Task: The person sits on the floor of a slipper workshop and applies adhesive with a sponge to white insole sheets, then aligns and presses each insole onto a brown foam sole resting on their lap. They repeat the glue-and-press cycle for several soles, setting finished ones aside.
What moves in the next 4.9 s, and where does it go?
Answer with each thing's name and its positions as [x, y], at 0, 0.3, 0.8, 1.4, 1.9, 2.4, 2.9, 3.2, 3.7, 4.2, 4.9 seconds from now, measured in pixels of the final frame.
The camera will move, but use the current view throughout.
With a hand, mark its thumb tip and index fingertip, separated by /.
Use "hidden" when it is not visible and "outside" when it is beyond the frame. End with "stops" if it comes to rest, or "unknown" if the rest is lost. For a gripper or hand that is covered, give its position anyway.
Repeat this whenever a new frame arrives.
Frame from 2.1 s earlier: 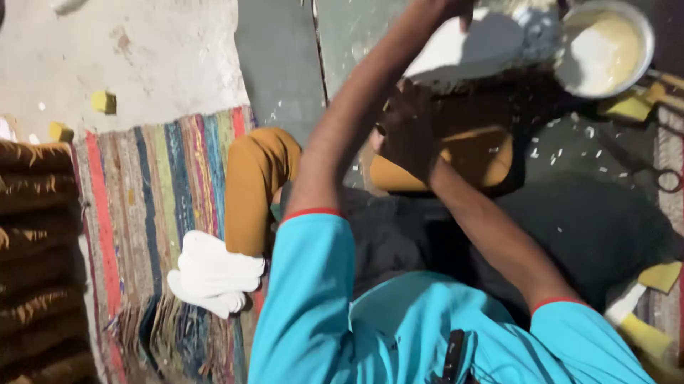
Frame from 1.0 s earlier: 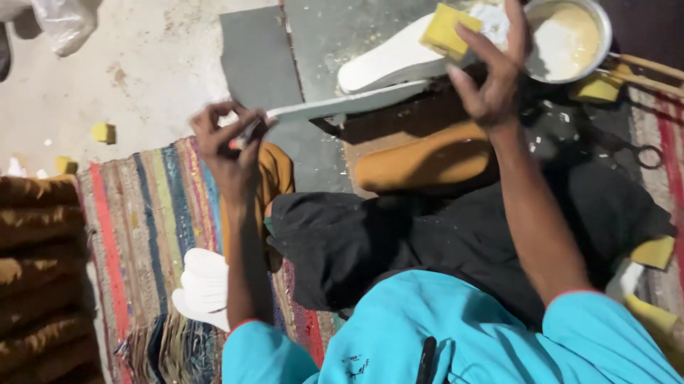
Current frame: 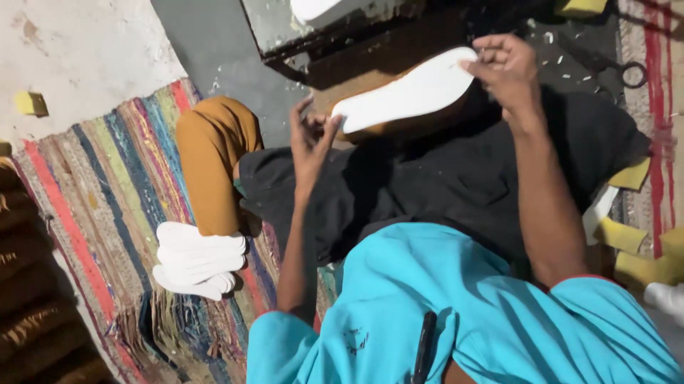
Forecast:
white insole sheet: [326, 6] hidden hidden hidden hidden hidden hidden hidden hidden hidden outside
brown foam sole piece: [206, 174] [206, 174] [206, 174] [206, 174] [202, 159] [312, 129] [416, 91] [414, 72] [407, 89] [410, 95] [410, 95]
left hand: [338, 121]/[315, 100] [341, 123]/[322, 108] [347, 119]/[330, 103] [356, 122]/[335, 98] [188, 155]/[183, 147] [314, 162]/[307, 148] [350, 140]/[348, 127] [339, 111]/[334, 100] [342, 116]/[333, 109] [308, 48]/[298, 21] [299, 24]/[301, 14]
right hand: [464, 68]/[481, 44] [451, 74]/[468, 57] [455, 114]/[432, 88] [448, 132]/[411, 98] [546, 107]/[537, 115] [377, 154]/[394, 88] [468, 76]/[474, 63] [460, 58]/[464, 44] [456, 71]/[470, 60] [504, 18]/[524, 11] outside

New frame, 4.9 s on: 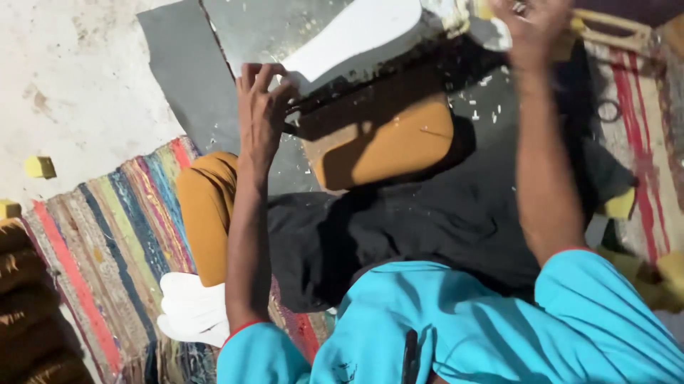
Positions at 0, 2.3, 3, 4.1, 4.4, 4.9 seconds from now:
yellow glue sponge: [484, 9] [428, 35] hidden hidden hidden hidden
white insole sheet: [353, 35] [322, 112] [398, 151] [404, 162] [396, 154] [394, 158]
brown foam sole piece: [203, 226] [203, 226] [203, 226] [203, 226] [203, 226] [212, 213]
left hand: [299, 103]/[300, 95] [251, 150]/[238, 138] [331, 175]/[314, 158] [352, 176]/[332, 158] [340, 175]/[340, 148] [201, 212]/[194, 215]
right hand: [489, 15]/outside [419, 80]/[424, 37] [453, 126]/[465, 106] [443, 176]/[408, 154] [433, 169]/[413, 151] [405, 270]/[395, 265]

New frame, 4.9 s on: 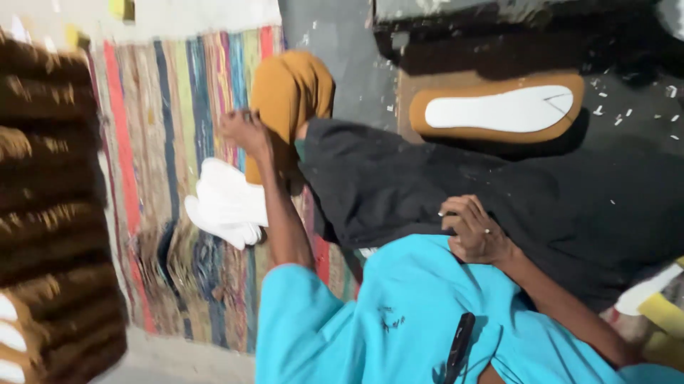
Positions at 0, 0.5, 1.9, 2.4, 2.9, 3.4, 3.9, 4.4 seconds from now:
brown foam sole piece: [271, 112] [265, 95] [523, 98] [519, 93] [511, 101] [503, 105] [515, 91] [528, 94]
left hand: [259, 109]/[251, 110] [276, 108]/[271, 101] [424, 103]/[422, 94] [418, 103]/[416, 101] [410, 105]/[409, 100] [411, 103]/[408, 99] [423, 97]/[411, 80] [462, 4]/outside
right hand: [455, 233]/[449, 224] [454, 201]/[464, 196] [578, 77]/[597, 73] [579, 80]/[599, 75] [572, 88]/[594, 86] [558, 88]/[582, 87] [572, 78]/[608, 67] outside

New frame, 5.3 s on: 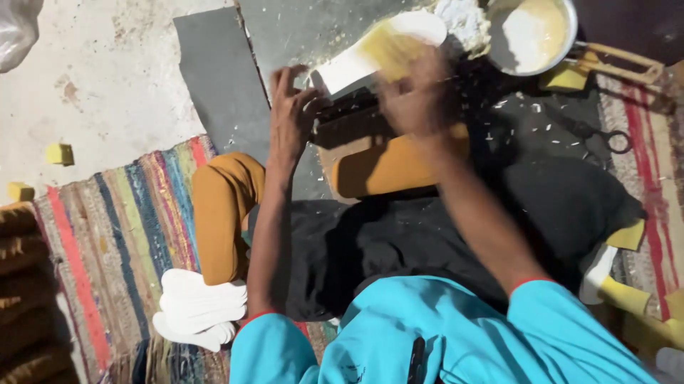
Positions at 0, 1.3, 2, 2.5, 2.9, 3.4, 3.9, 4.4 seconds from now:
yellow glue sponge: [387, 50] [380, 101] [493, 26] [428, 46] stops
white insole sheet: [369, 55] [389, 54] [377, 59] [349, 134] [408, 170] [404, 169] stops
left hand: [321, 103]/[321, 90] [342, 52]/[336, 41] [303, 83]/[305, 74] [270, 175]/[261, 158] [341, 201]/[325, 180] [347, 182]/[335, 169] [354, 182]/[340, 168] [353, 185]/[343, 165]
right hand: [374, 74]/[401, 46] [384, 123]/[381, 104] [473, 47]/[496, 21] [416, 105]/[416, 74] [456, 156]/[469, 145] [449, 154]/[462, 141] [448, 183]/[418, 160] [434, 198]/[402, 165]

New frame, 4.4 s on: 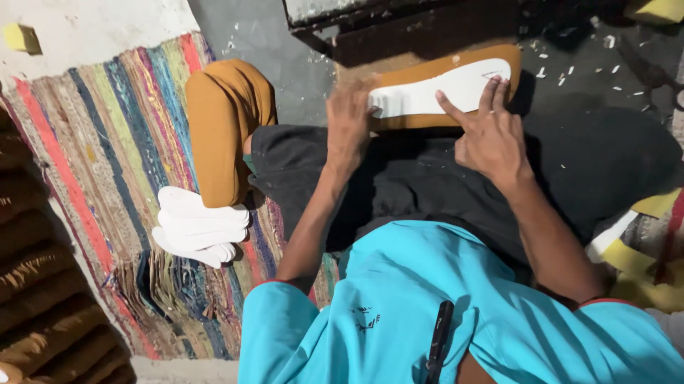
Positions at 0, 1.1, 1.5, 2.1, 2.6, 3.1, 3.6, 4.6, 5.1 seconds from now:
brown foam sole piece: [213, 140] [217, 137] [215, 139] [432, 163] [459, 101] [450, 84] [470, 96] stops
left hand: [374, 109]/[366, 82] [202, 128]/[197, 137] [196, 129]/[191, 138] [375, 162]/[399, 138] [361, 107]/[355, 89] [358, 91]/[344, 73] [367, 1]/outside outside outside
right hand: [468, 134]/[438, 89] [476, 120]/[484, 119] [444, 143]/[451, 136] [462, 147]/[459, 129] [506, 75]/[510, 59] [500, 61]/[547, 39] outside outside outside

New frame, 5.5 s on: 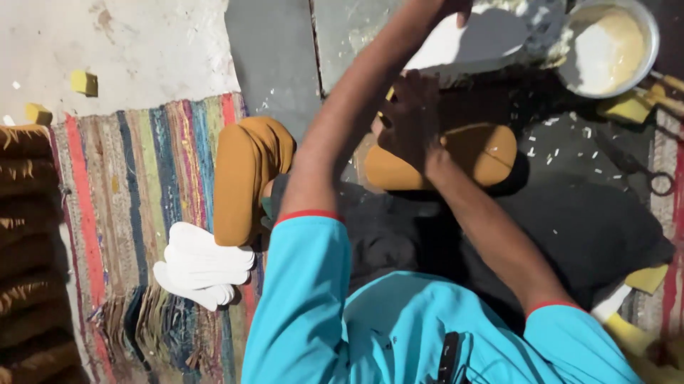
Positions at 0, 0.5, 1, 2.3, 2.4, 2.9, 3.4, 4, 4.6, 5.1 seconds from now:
yellow glue sponge: [385, 115] [453, 54] [512, 12] [476, 44] stops
white insole sheet: [436, 41] [442, 38] [407, 38] [433, 156] [427, 158] [427, 152] [428, 155] stops
brown foam sole piece: [235, 186] [235, 186] [235, 186] [235, 186] [235, 186] [235, 186] [235, 186] [235, 186] [233, 183] [322, 155]
right hand: [387, 108]/[386, 91] [454, 79]/[452, 56] [495, 41]/[524, 17] [489, 137]/[507, 118] [484, 140]/[503, 119] [484, 148]/[476, 148] [470, 173]/[435, 144] [520, 165]/[501, 153] [582, 169]/[571, 173] [439, 209]/[474, 165]

